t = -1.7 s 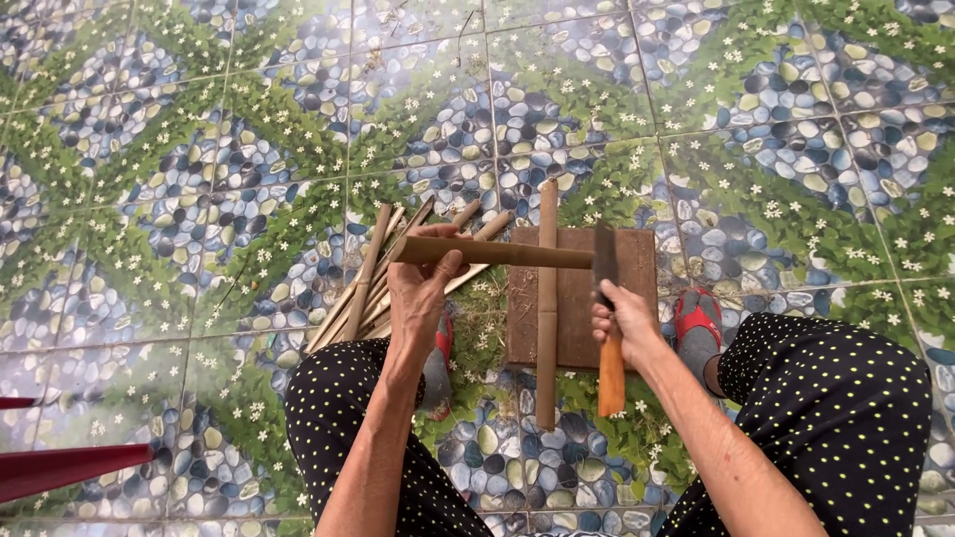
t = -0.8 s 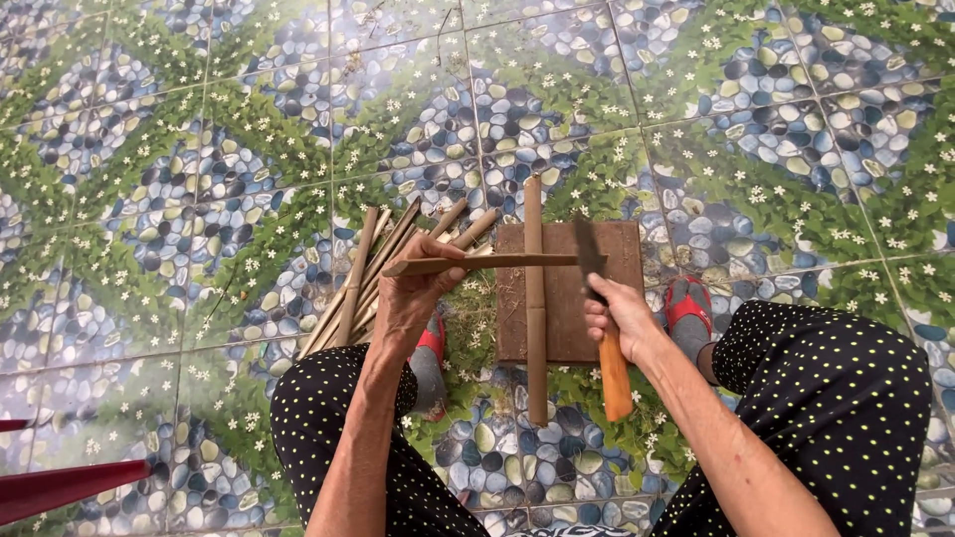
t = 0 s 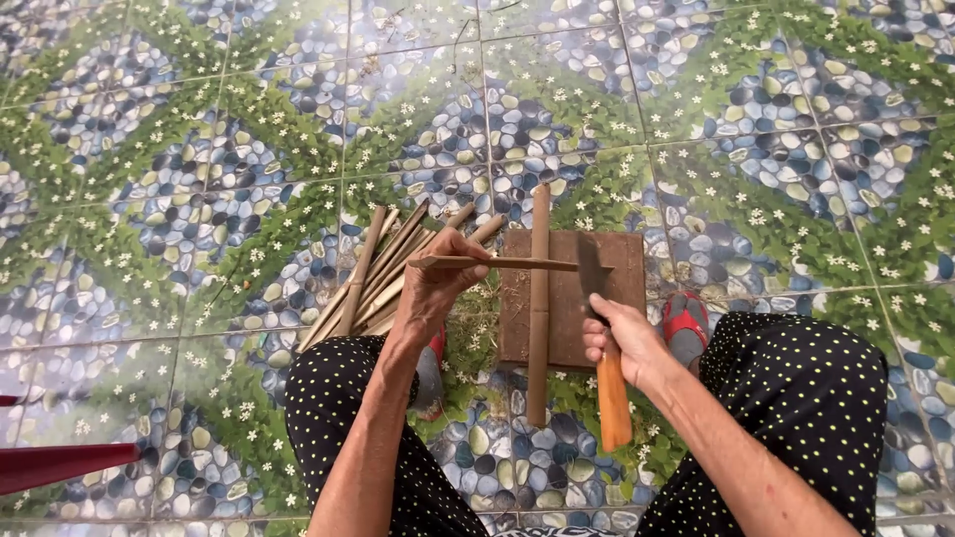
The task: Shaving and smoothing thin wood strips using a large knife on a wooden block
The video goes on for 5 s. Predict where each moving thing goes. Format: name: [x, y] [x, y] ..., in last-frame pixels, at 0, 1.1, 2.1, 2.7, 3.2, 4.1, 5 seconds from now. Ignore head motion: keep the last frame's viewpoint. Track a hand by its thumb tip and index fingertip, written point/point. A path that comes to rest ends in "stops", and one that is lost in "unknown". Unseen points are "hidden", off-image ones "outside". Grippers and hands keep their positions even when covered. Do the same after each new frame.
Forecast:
large knife with orange wooden handle: [601, 331] [614, 327] [575, 306] [554, 323] [579, 299] [599, 309] [574, 308]
flat split bamboo strip: [507, 263] [512, 267] [474, 270] [511, 334] [561, 317] [511, 268] [504, 258]
left hand: [495, 269]/[488, 257] [495, 274]/[490, 265] [441, 236]/[446, 233] [434, 239]/[437, 234] [495, 271]/[498, 234] [522, 265]/[525, 264] [505, 249]/[503, 247]
right hand: [590, 297]/[593, 307] [609, 296]/[603, 305] [548, 321]/[554, 312] [532, 340]/[525, 330] [565, 303]/[563, 305] [594, 284]/[592, 284] [560, 282]/[551, 288]

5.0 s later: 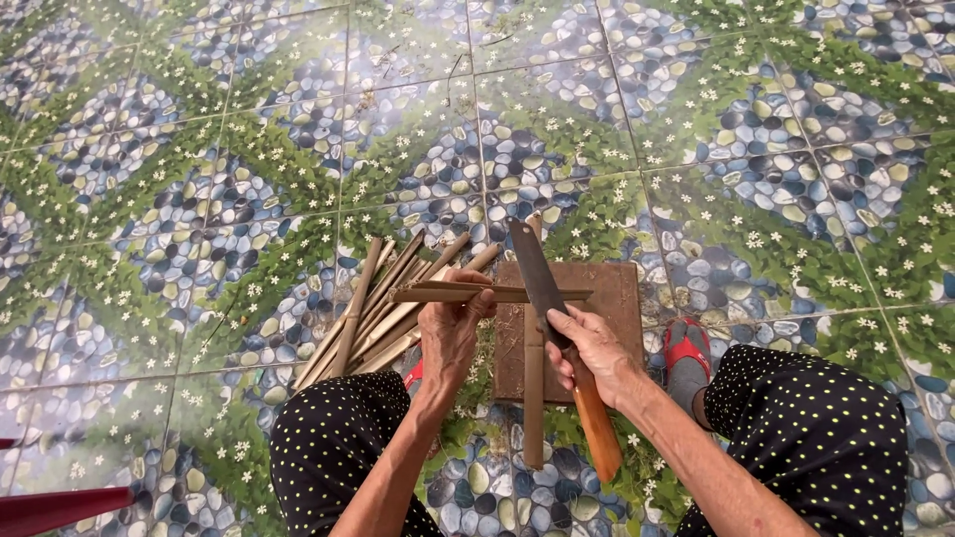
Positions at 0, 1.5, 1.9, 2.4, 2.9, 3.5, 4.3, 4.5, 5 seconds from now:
large knife with orange wooden handle: [566, 340] [623, 323] [692, 318] [663, 330] [607, 351] [608, 350] [600, 350] [581, 361] [585, 333]
left hand: [490, 286]/[488, 282] [481, 285]/[480, 281] [479, 288]/[476, 283] [479, 285]/[480, 280] [483, 288]/[479, 279] [496, 298]/[491, 291] [501, 305]/[497, 297] [499, 303]/[495, 294] [493, 297]/[494, 293]
right hand: [550, 314]/[541, 320] [628, 296]/[624, 304] [705, 299]/[702, 298] [663, 309]/[661, 309] [599, 326]/[596, 331] [599, 319]/[596, 332] [589, 318]/[588, 334] [564, 329]/[569, 346] [572, 316]/[574, 322]

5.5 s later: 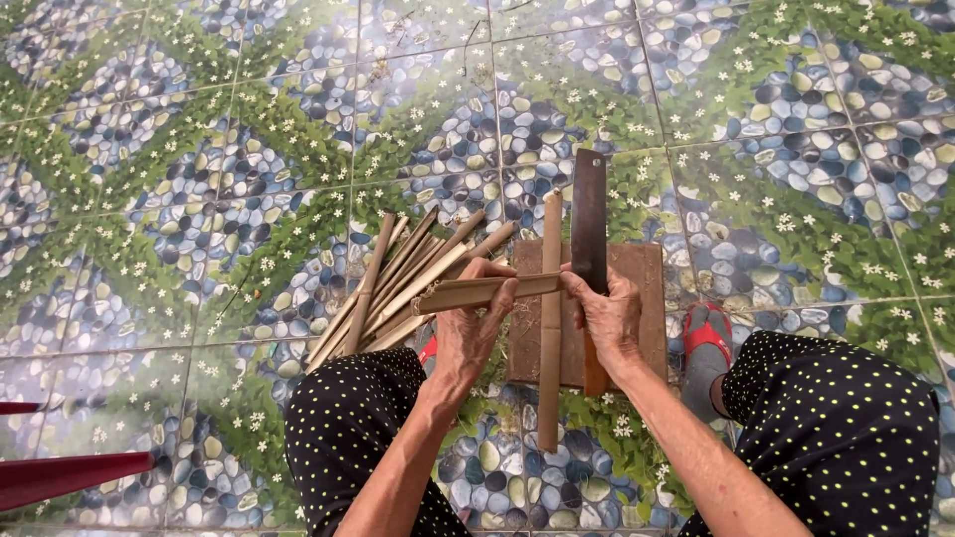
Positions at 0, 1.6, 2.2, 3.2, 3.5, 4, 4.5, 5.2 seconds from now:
large knife with orange wooden handle: [591, 276] [618, 301] [610, 341] [599, 320] [607, 304] [562, 333] [594, 299] [601, 284]
flat split bamboo strip: [504, 288] [502, 288] [495, 286] [496, 289] [489, 280] [516, 337] [573, 323] [552, 287]
left hand: [513, 280]/[515, 279] [502, 291]/[495, 283] [504, 282]/[494, 273] [524, 290]/[518, 281] [485, 254]/[489, 259] [486, 264]/[495, 262] [565, 307]/[565, 291] [551, 309]/[551, 293]
right hand: [563, 276]/[568, 269] [613, 296]/[607, 310] [599, 311]/[604, 325] [577, 306]/[577, 306] [570, 314]/[584, 311] [535, 355]/[534, 323] [567, 300]/[569, 281] [592, 280]/[589, 254]

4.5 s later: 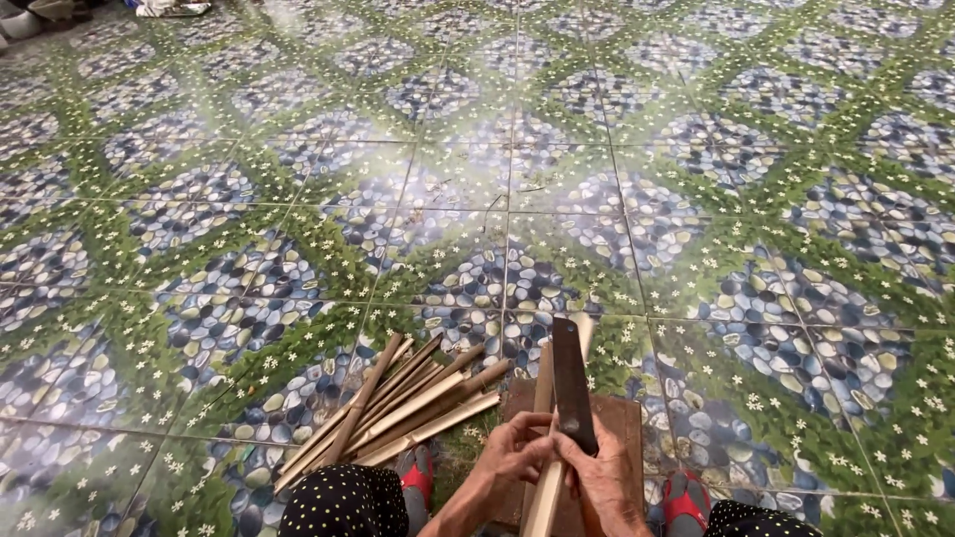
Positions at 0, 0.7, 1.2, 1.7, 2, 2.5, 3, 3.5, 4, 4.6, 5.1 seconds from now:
large knife with orange wooden handle: [577, 436] [585, 424] [607, 421] [642, 425] [639, 431] [619, 488] [615, 489] [596, 485] [560, 477] [565, 486] [558, 503]
flat split bamboo strip: [558, 455] [541, 420] [556, 425] [570, 461] [582, 459] [504, 428] [492, 405] [488, 403] [494, 404] stops
left hand: [553, 437]/[553, 425] [539, 440]/[540, 426] [548, 479]/[548, 437] [548, 456]/[575, 443] [558, 505]/[573, 475] [520, 422]/[510, 425] [484, 394]/[471, 393] [478, 392]/[467, 391] [479, 394]/[468, 392] [485, 397]/[471, 394] [485, 400]/[474, 397]
right hand: [555, 432]/[557, 416] [577, 419]/[576, 396] [600, 414]/[597, 398] [629, 397]/[634, 403] [627, 400]/[630, 411] [617, 456]/[615, 460] [613, 458]/[612, 466] [590, 448]/[590, 458] [550, 438]/[552, 450] [556, 444]/[555, 462] [551, 456]/[551, 477]

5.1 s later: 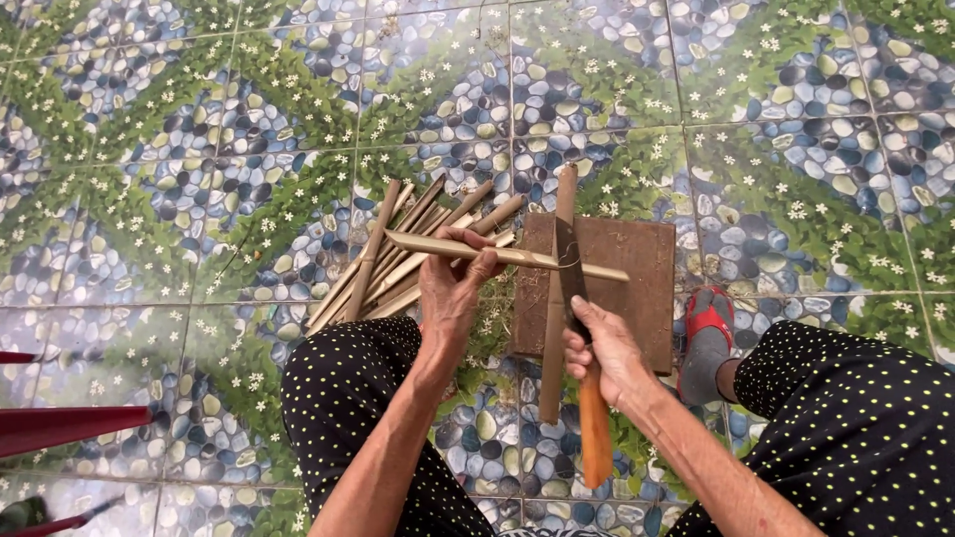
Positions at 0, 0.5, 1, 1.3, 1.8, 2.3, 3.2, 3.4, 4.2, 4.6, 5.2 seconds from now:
large knife with orange wooden handle: [583, 340] [594, 310] [563, 310] [557, 313] [584, 303] [597, 305] [607, 298] [568, 302] [626, 302] [571, 295] [576, 293]
flat split bamboo strip: [506, 255] [517, 254] [525, 254] [525, 253] [511, 251] [506, 252] [518, 248] stops
right hand: [574, 296]/[575, 317] [592, 274]/[596, 290] [550, 270]/[551, 290] [545, 273]/[543, 293] [576, 268]/[574, 283] [593, 268]/[587, 281] [607, 263]/[606, 279] [562, 263]/[560, 285] [626, 270]/[620, 281] [558, 260]/[559, 269] [563, 260]/[556, 277]

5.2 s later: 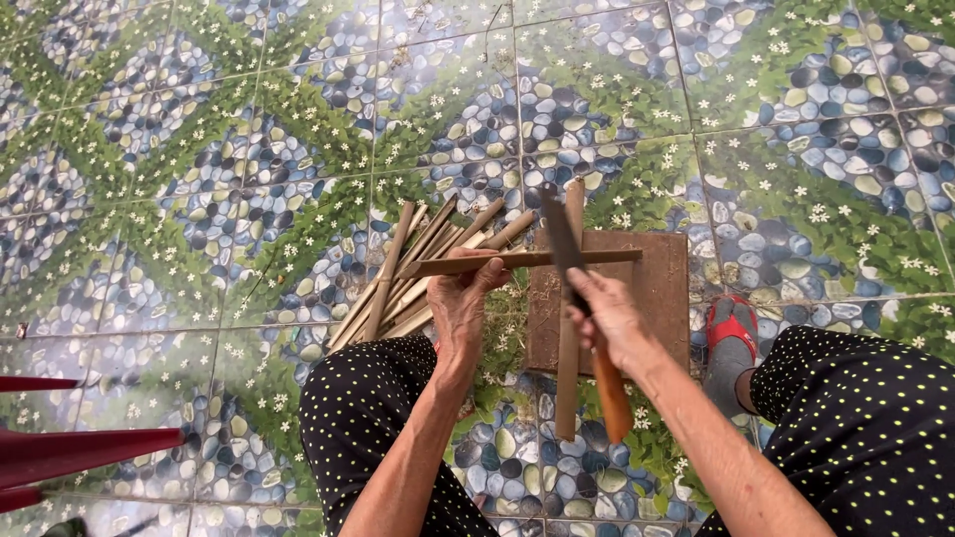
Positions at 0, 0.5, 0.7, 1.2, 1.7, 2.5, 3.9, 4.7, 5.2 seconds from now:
large knife with orange wooden handle: [583, 304] [567, 316] [571, 315] [571, 312] [613, 312] [570, 315] [600, 301] [645, 321] [642, 331]
flat split bamboo strip: [518, 260] [518, 259] [520, 260] [521, 260] [522, 262] [521, 261] [568, 326] [517, 276] [508, 272]
left hand: [501, 255]/[495, 254] [501, 255]/[495, 254] [505, 255]/[499, 254] [503, 256]/[498, 253] [511, 259]/[505, 254] [511, 259]/[506, 254] [519, 253]/[533, 251] [525, 260]/[523, 269] [490, 251]/[481, 259]
right hand: [569, 272]/[564, 289] [553, 281]/[550, 299] [558, 275]/[554, 298] [555, 276]/[552, 293] [601, 274]/[601, 290] [559, 276]/[554, 295] [558, 306]/[584, 324] [641, 289]/[634, 295] [643, 299]/[637, 305]

